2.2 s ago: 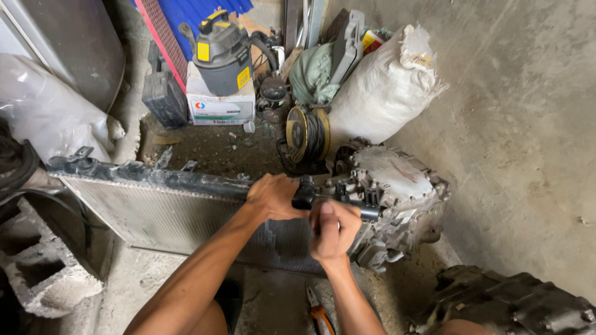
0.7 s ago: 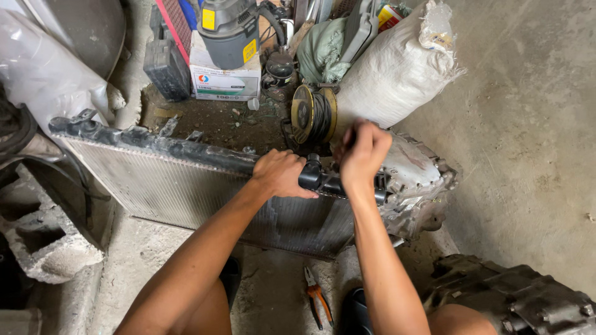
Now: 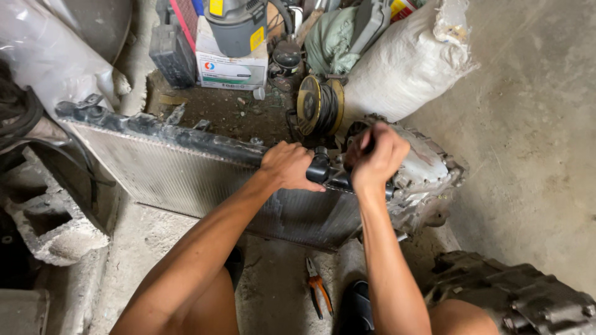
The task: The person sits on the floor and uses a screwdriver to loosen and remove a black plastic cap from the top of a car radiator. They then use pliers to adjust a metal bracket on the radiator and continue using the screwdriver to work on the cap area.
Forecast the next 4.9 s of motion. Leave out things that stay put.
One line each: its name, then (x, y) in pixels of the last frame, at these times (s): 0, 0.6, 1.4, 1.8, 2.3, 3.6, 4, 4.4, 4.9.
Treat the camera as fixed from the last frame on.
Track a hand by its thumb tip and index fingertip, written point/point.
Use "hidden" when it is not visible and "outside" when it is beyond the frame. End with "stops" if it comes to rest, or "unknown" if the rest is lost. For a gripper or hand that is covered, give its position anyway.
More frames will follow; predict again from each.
screwdriver with black and red handle: (358, 154) (350, 143) (350, 173) (350, 153) (349, 143) (345, 139) (344, 136) (344, 136) (369, 145)
right hand: (384, 125)/(366, 148) (378, 84)/(364, 107) (379, 148)/(363, 169) (376, 120)/(361, 146) (380, 88)/(366, 110) (370, 76)/(359, 97) (368, 72)/(357, 92) (368, 72)/(358, 92) (400, 89)/(398, 110)

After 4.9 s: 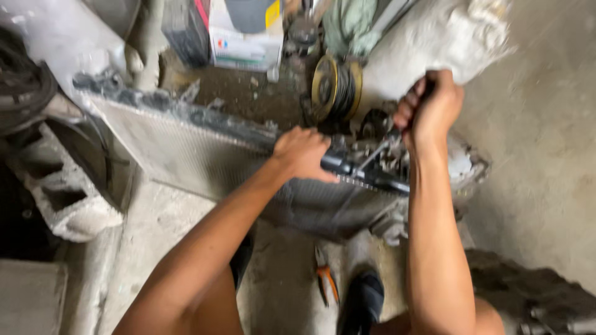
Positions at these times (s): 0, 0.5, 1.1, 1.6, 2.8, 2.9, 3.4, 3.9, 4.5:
screwdriver with black and red handle: (393, 135) (380, 142) (368, 142) (367, 129) (359, 162) (358, 167) (374, 140) (356, 163) (359, 164)
left hand: (335, 186)/(319, 149) (334, 188)/(317, 147) (333, 188)/(312, 150) (333, 185)/(312, 148) (327, 181)/(315, 148) (327, 181)/(314, 148) (327, 183)/(311, 153) (317, 191)/(315, 156) (322, 173)/(316, 145)
right hand: (435, 71)/(429, 95) (411, 104)/(394, 132) (409, 78)/(394, 107) (402, 58)/(394, 79) (393, 133)/(377, 157) (389, 142)/(372, 163) (418, 100)/(395, 121) (395, 94)/(384, 115) (404, 140)/(385, 161)

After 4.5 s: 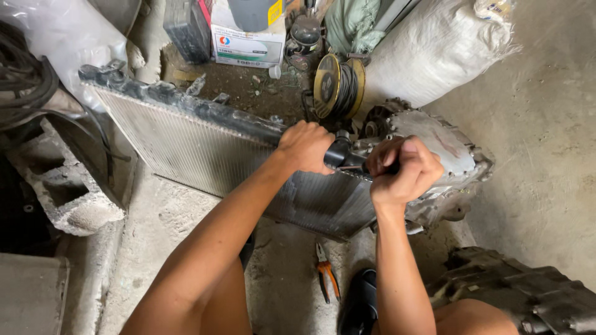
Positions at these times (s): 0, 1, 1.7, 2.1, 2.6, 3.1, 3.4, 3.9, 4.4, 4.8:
screwdriver with black and red handle: (369, 167) (371, 129) (352, 155) (352, 137) (360, 133) (384, 143) (361, 150) (357, 139) (360, 132) (368, 138)
right hand: (417, 144)/(395, 164) (413, 71)/(401, 87) (411, 130)/(390, 139) (404, 82)/(386, 106) (414, 66)/(397, 87) (444, 80)/(426, 103) (419, 90)/(400, 116) (406, 71)/(388, 96) (407, 60)/(393, 81) (405, 78)/(402, 94)

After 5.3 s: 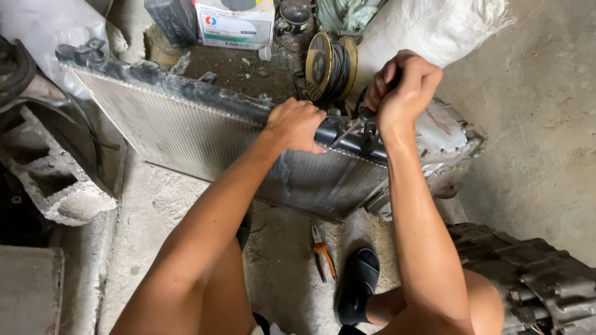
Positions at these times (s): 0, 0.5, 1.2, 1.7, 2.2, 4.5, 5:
screwdriver with black and red handle: (365, 114) (355, 109) (383, 113) (296, 266) (303, 265) stops
left hand: (321, 155)/(315, 120) (321, 155)/(313, 120) (321, 157)/(313, 120) (319, 157)/(311, 124) (312, 152)/(314, 121) outside outside
right hand: (414, 49)/(396, 83) (400, 36)/(386, 63) (410, 39)/(409, 58) (273, 242)/(282, 229) (315, 176)/(311, 175) unknown

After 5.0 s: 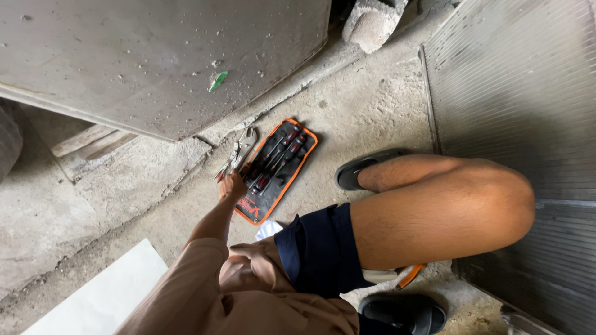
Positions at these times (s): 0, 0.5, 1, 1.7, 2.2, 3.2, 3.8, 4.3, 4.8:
car radiator with black plastic tank: hidden (575, 179) outside outside outside (595, 167) (575, 177) (590, 177) outside
long-nose pliers with orange and black handles: (243, 174) (263, 149) outside outside outside outside outside outside outside
left hand: (243, 182)/(236, 173) (267, 152)/(259, 164) outside outside outside (555, 247)/outside (538, 256)/(581, 261) (527, 262)/(584, 266) outside

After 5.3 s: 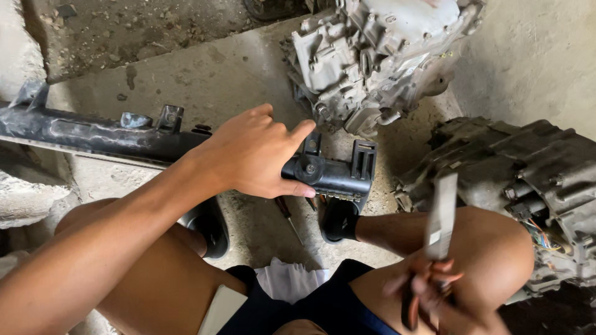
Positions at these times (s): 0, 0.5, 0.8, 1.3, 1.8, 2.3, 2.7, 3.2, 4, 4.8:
car radiator with black plastic tank: (144, 144) (156, 149) stops
long-nose pliers with orange and black handles: (434, 265) (378, 281) (380, 276) (377, 281) (370, 289) (369, 287) (366, 284) (369, 285) (377, 286) (369, 281)
right hand: (419, 269)/(413, 250) (373, 304)/(362, 289) (369, 293)/(362, 285) (371, 300)/(373, 319) (357, 314)/(353, 309) (353, 323)/(352, 289) (354, 327)/(348, 288) (360, 324)/(351, 286) (365, 317)/(362, 312) (353, 287)/(351, 301)

